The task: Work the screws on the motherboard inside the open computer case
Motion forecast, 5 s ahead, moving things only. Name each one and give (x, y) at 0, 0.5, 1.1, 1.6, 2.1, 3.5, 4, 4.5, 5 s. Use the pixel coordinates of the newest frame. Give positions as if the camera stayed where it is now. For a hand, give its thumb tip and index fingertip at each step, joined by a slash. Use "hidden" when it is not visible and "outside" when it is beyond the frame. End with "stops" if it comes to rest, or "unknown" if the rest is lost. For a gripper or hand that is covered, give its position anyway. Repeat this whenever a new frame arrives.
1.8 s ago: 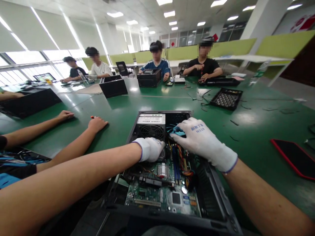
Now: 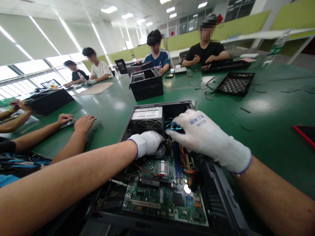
black computer case with green motherboard: (162, 167) (162, 167) (162, 167) (162, 167) (162, 167) (162, 167) (163, 160) (131, 146) (90, 131)
left hand: (157, 152)/(161, 144) (157, 152)/(162, 144) (157, 153)/(162, 143) (158, 153)/(162, 143) (158, 157)/(162, 143) (160, 158)/(164, 141) (172, 140)/(167, 138) (112, 165)/(121, 160) (129, 152)/(131, 152)
right hand: (169, 131)/(175, 126) (169, 131)/(175, 126) (168, 131)/(175, 127) (168, 131)/(175, 127) (168, 131)/(175, 126) (168, 131)/(175, 127) (199, 141)/(203, 124) (167, 130)/(169, 115) unknown

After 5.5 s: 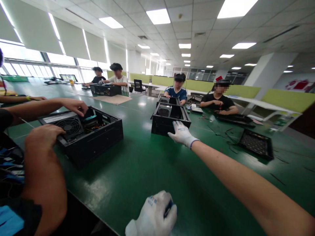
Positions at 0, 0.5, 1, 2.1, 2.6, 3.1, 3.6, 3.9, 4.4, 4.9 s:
black computer case with dark motherboard: (170, 121) (170, 123) (180, 150) outside outside stops
left hand: (172, 206)/(171, 206) (169, 201)/(169, 201) (171, 201)/(173, 204) (203, 215)/(204, 202) (192, 213)/(193, 201) (191, 205)/(191, 194) (188, 204)/(191, 193) (187, 203)/(191, 191) (187, 202)/(190, 192) (188, 216)/(191, 198)
right hand: (168, 133)/(174, 122) (172, 127)/(177, 123) (187, 158)/(196, 158) unknown

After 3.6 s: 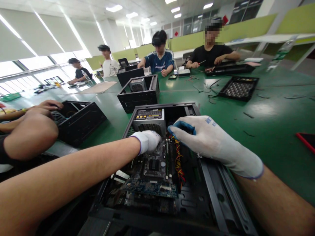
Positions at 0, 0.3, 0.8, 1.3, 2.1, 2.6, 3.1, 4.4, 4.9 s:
black computer case with dark motherboard: (161, 168) (161, 168) (161, 168) (161, 168) (144, 149) (107, 139) (72, 120) stops
black computer case with dark motherboard and upright card: (139, 93) (139, 93) (139, 93) (139, 93) (139, 93) (139, 93) (137, 95) (151, 151) (156, 157)
left hand: (156, 149)/(161, 143) (155, 150)/(162, 142) (156, 149)/(161, 143) (154, 157)/(161, 146) (127, 167)/(123, 171) (108, 143)/(115, 145) (138, 164)/(140, 162) (136, 173)/(134, 173) (142, 189)/(137, 189)
right hand: (171, 127)/(177, 137) (171, 126)/(177, 136) (171, 128)/(177, 137) (171, 129)/(178, 138) (181, 133)/(175, 120) (118, 123)/(120, 116) (138, 100)/(143, 91) (161, 198)/(169, 196) (152, 168)/(160, 161)

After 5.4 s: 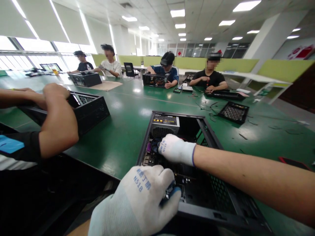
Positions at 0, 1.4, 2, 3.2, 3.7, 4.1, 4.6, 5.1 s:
black computer case with dark motherboard and upright card: (180, 165) (182, 168) (184, 170) stops
blue-bladed CPU cooler fan: hidden (190, 133) (199, 138) hidden hidden hidden hidden hidden
left hand: (175, 187)/(168, 188) (171, 185)/(174, 170) (166, 154)/(168, 146) (164, 155)/(166, 149) (164, 154)/(166, 148) (163, 155)/(166, 149) (166, 157)/(170, 148) unknown

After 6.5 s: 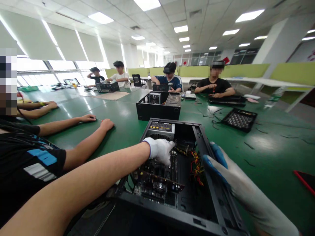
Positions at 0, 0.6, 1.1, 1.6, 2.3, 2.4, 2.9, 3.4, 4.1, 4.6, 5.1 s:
black computer case with dark motherboard and upright card: (172, 172) (137, 144) (86, 121) stops
black computer case with red graphics card: (159, 106) (159, 106) (159, 106) (159, 107) (169, 133) (170, 136) (181, 162) (182, 170) (183, 178) stops
black CPU fan with square heatsink: hidden hidden hidden hidden (150, 123) (150, 123) (150, 123) (150, 123) (165, 153) (177, 143) (176, 139)
left hand: (168, 165)/(171, 150) (127, 155)/(137, 148) (140, 172)/(144, 170) (140, 170)/(139, 169) (139, 165)/(137, 167) (139, 165)/(137, 167) (156, 181)/(153, 177) (159, 218)/(158, 201) (154, 220)/(159, 210) (161, 214)/(153, 210) (154, 213)/(154, 203)

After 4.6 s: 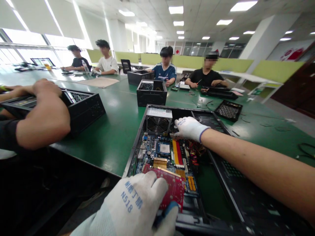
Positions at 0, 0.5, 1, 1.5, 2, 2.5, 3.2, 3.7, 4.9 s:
left hand: (174, 203)/(165, 200) (167, 203)/(166, 193) unknown
right hand: (173, 134)/(178, 126) (180, 135)/(182, 124) (203, 135)/(200, 120) (206, 137)/(200, 122) (207, 139)/(201, 122) (208, 139)/(201, 123) (208, 139)/(201, 124) (208, 139)/(201, 123) (233, 150)/(224, 131)

